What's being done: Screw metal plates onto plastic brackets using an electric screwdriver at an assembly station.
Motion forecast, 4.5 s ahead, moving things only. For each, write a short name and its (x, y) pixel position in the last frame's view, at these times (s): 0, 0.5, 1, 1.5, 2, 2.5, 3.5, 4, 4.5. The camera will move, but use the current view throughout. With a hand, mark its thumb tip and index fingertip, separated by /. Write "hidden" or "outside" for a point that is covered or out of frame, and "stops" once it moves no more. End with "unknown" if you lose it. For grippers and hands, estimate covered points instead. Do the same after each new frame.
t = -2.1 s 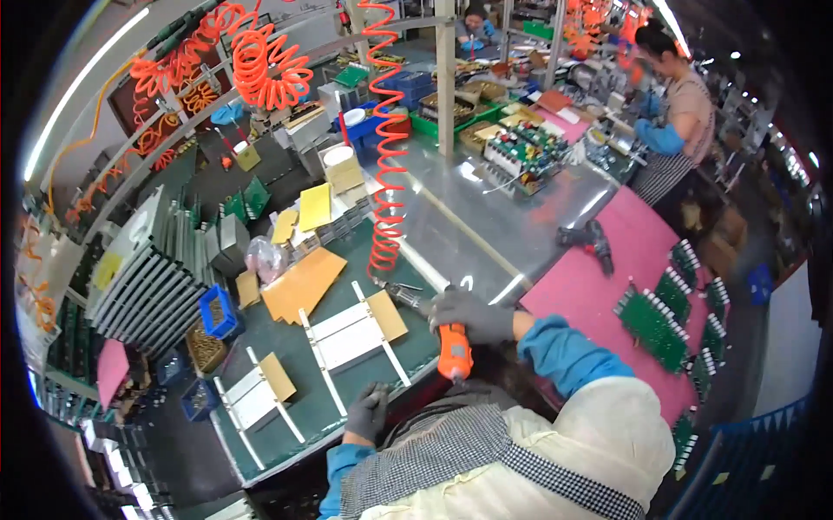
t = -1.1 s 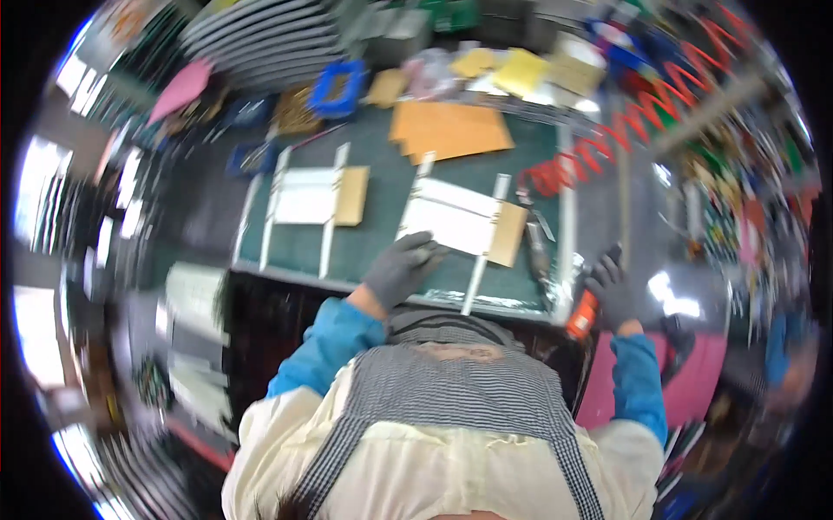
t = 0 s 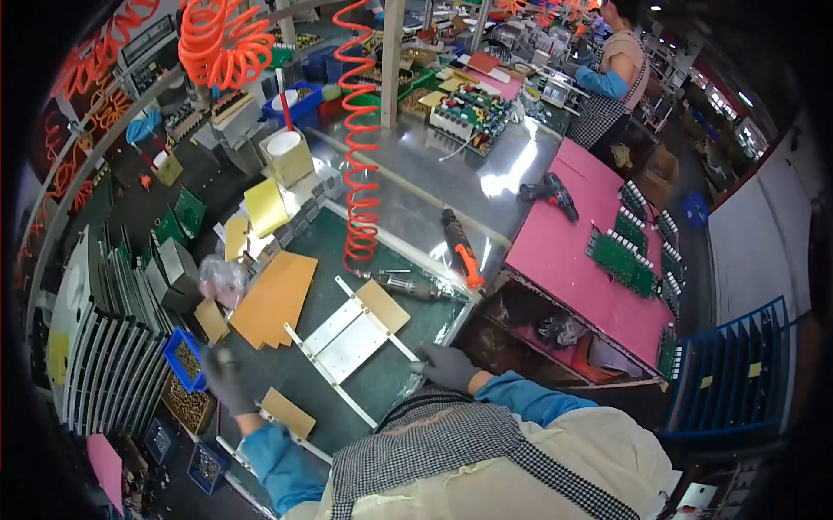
left hand: (224, 354)/(212, 346) (312, 361)/(301, 364) (313, 356)/(312, 363) (315, 352)/(309, 365) (313, 359)/(309, 366) (316, 366)/(308, 377) stops
right hand: (415, 362)/(419, 349) (401, 377)/(401, 366) (408, 359)/(385, 342) (398, 317)/(397, 299) (355, 316)/(347, 300) (363, 303)/(366, 270) (364, 309)/(360, 310) (366, 308)/(360, 307) (351, 317)/(339, 287)

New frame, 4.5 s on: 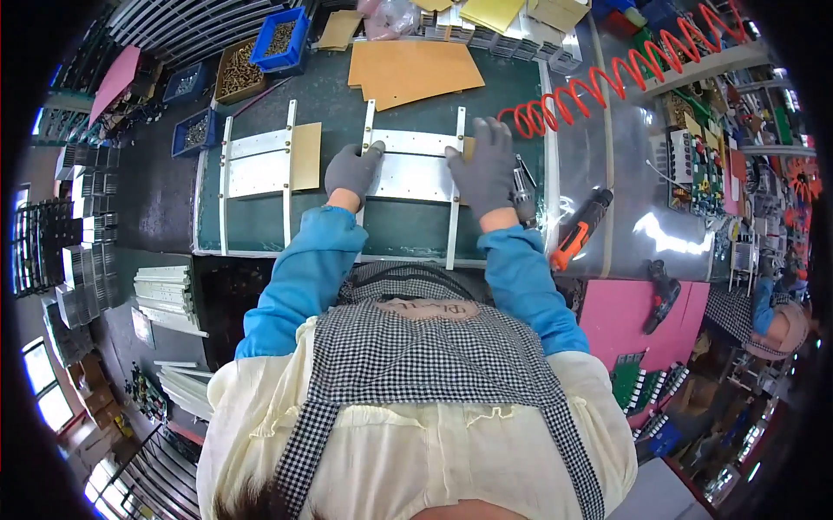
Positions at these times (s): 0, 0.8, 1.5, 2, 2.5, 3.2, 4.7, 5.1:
orange electric screwdriver: (581, 230) (581, 230) (580, 233) (578, 232) (669, 212) (555, 123) (519, 86) (523, 84)
left hand: (379, 146)/(364, 155) (380, 144)/(357, 141) (438, 216)/(453, 137) (442, 216)/(453, 138) unknown
right hand: (456, 150)/(480, 120) (454, 152)/(476, 126) (603, 236)/(602, 211) (587, 231)/(584, 214) (636, 191)/(639, 164) (505, 121)/(549, 87) (469, 99)/(483, 95) (476, 92)/(491, 82)

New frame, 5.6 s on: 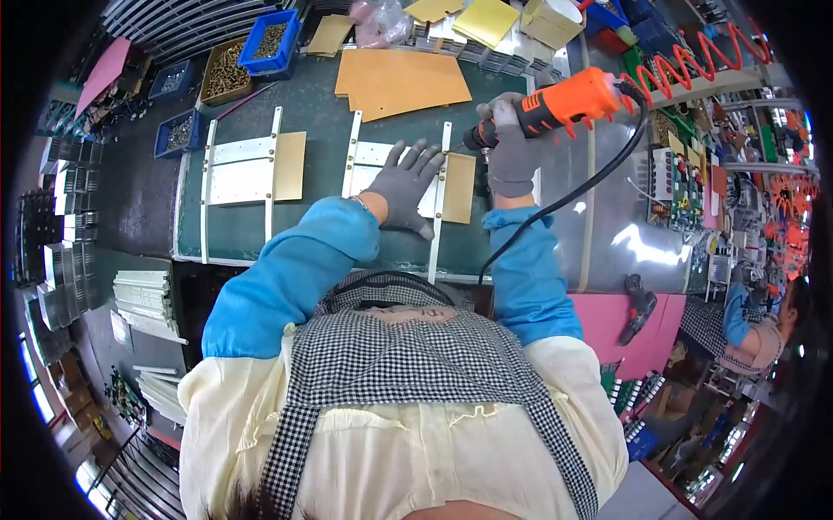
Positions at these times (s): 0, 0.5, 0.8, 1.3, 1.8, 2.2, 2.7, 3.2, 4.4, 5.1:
orange electric screwdriver: (544, 110) (508, 73) (507, 77) (542, 192) (550, 187) (516, 184) (557, 187) (450, 96) (347, 75) (396, 54)
right hand: (497, 105)/(524, 83) (453, 89)/(472, 82) (455, 93)/(472, 82) (495, 189)/(513, 160) (499, 177)/(524, 156) (460, 183)/(501, 142) (495, 192)/(524, 128) (392, 103)/(407, 83) (309, 126)/(321, 68) (347, 73)/(378, 22)

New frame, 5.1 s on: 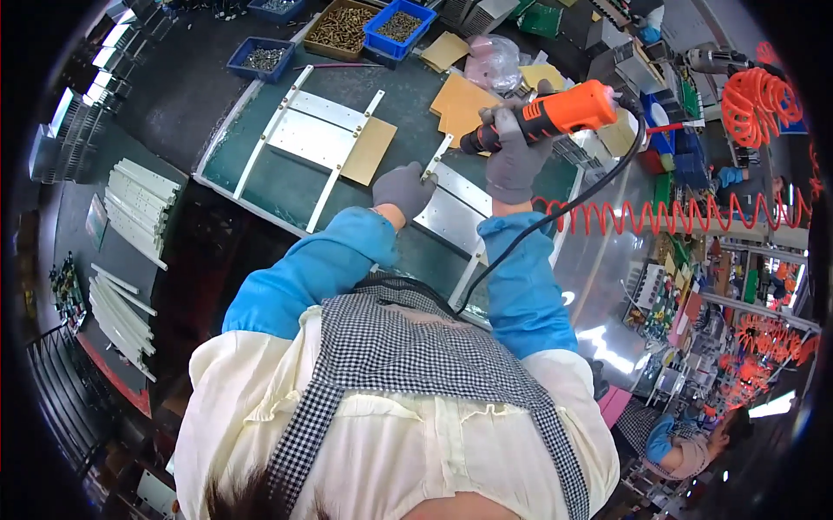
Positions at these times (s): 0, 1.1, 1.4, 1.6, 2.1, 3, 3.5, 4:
orange electric screwdriver: (538, 120) (498, 102) (541, 138) (526, 151) (510, 145) (504, 173) (493, 184) (440, 160)
left hand: (434, 177)/(415, 178) (430, 189)/(411, 189) (433, 178)/(415, 175) (431, 180)/(414, 179) (430, 183)/(415, 182) (415, 213)/(398, 204) (412, 218)/(395, 207) (394, 220)/(388, 208)
right hand: (498, 112)/(532, 84) (457, 121)/(465, 114) (500, 130)/(506, 121) (489, 141)/(515, 117) (462, 144)/(497, 111) (459, 176)/(489, 126) (434, 186)/(476, 143) (396, 189)/(423, 147)

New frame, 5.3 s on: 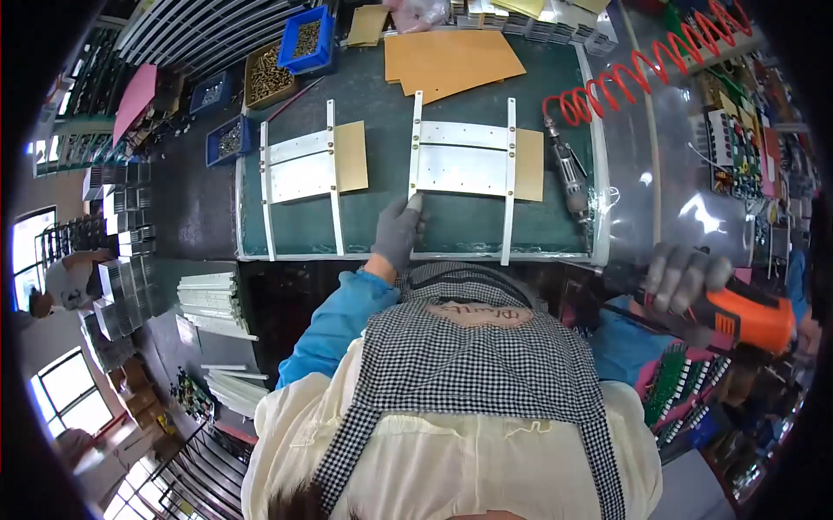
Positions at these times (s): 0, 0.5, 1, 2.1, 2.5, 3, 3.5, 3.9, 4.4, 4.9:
orange electric screwdriver: (709, 309) (636, 343) (662, 311) (536, 272) (317, 201) (355, 163) (333, 108) (325, 94) stops
metal plate assembly with white brackets: (463, 159) (447, 162) (447, 167) (413, 156) stops
metal plate assembly with white brackets: (299, 166) (299, 166) (299, 166) (299, 166) (329, 167) stops
left hand: (414, 199)/(420, 204) (406, 209)/(410, 223) (398, 210)/(403, 218) (324, 205)/(317, 183) (274, 166)/(269, 158) (278, 162)/(278, 169) stops
right hand: (703, 326)/(711, 254) (616, 392)/(641, 327) (651, 356)/(661, 289) (534, 306)/(554, 208) (301, 203)/(323, 148) (329, 165)/(353, 118) (296, 120)/(317, 80) (287, 113)/(306, 82) stops

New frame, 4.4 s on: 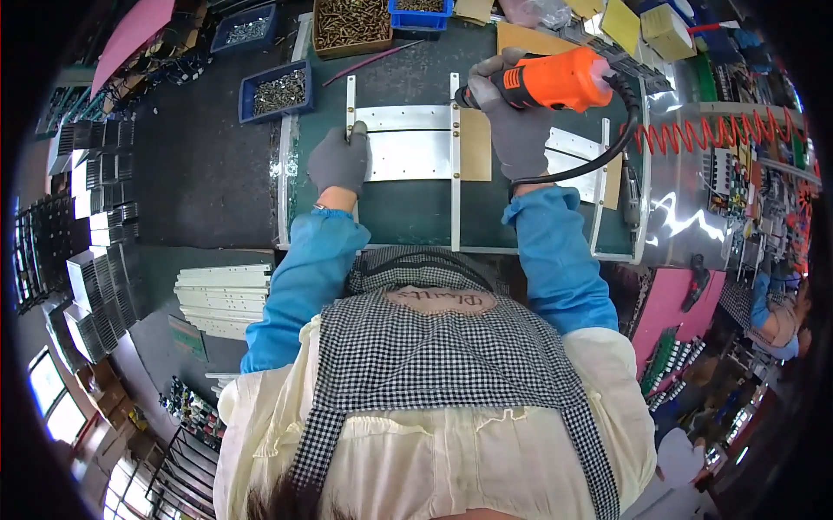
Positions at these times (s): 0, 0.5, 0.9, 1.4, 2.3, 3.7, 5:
orange electric screwdriver: (536, 84) (535, 89) (589, 140) (551, 148) (550, 149) (575, 75) (570, 84)
left hand: (361, 125)/(346, 140) (358, 123)/(346, 139) (359, 121)/(339, 132) (358, 122)/(341, 127) (385, 126)/(358, 91) unknown
right hand: (473, 84)/(502, 57) (470, 87)/(500, 62) (532, 121)/(564, 94) (477, 147)/(508, 114) (476, 146)/(504, 117) (512, 63)/(524, 62) (514, 82)/(548, 46)

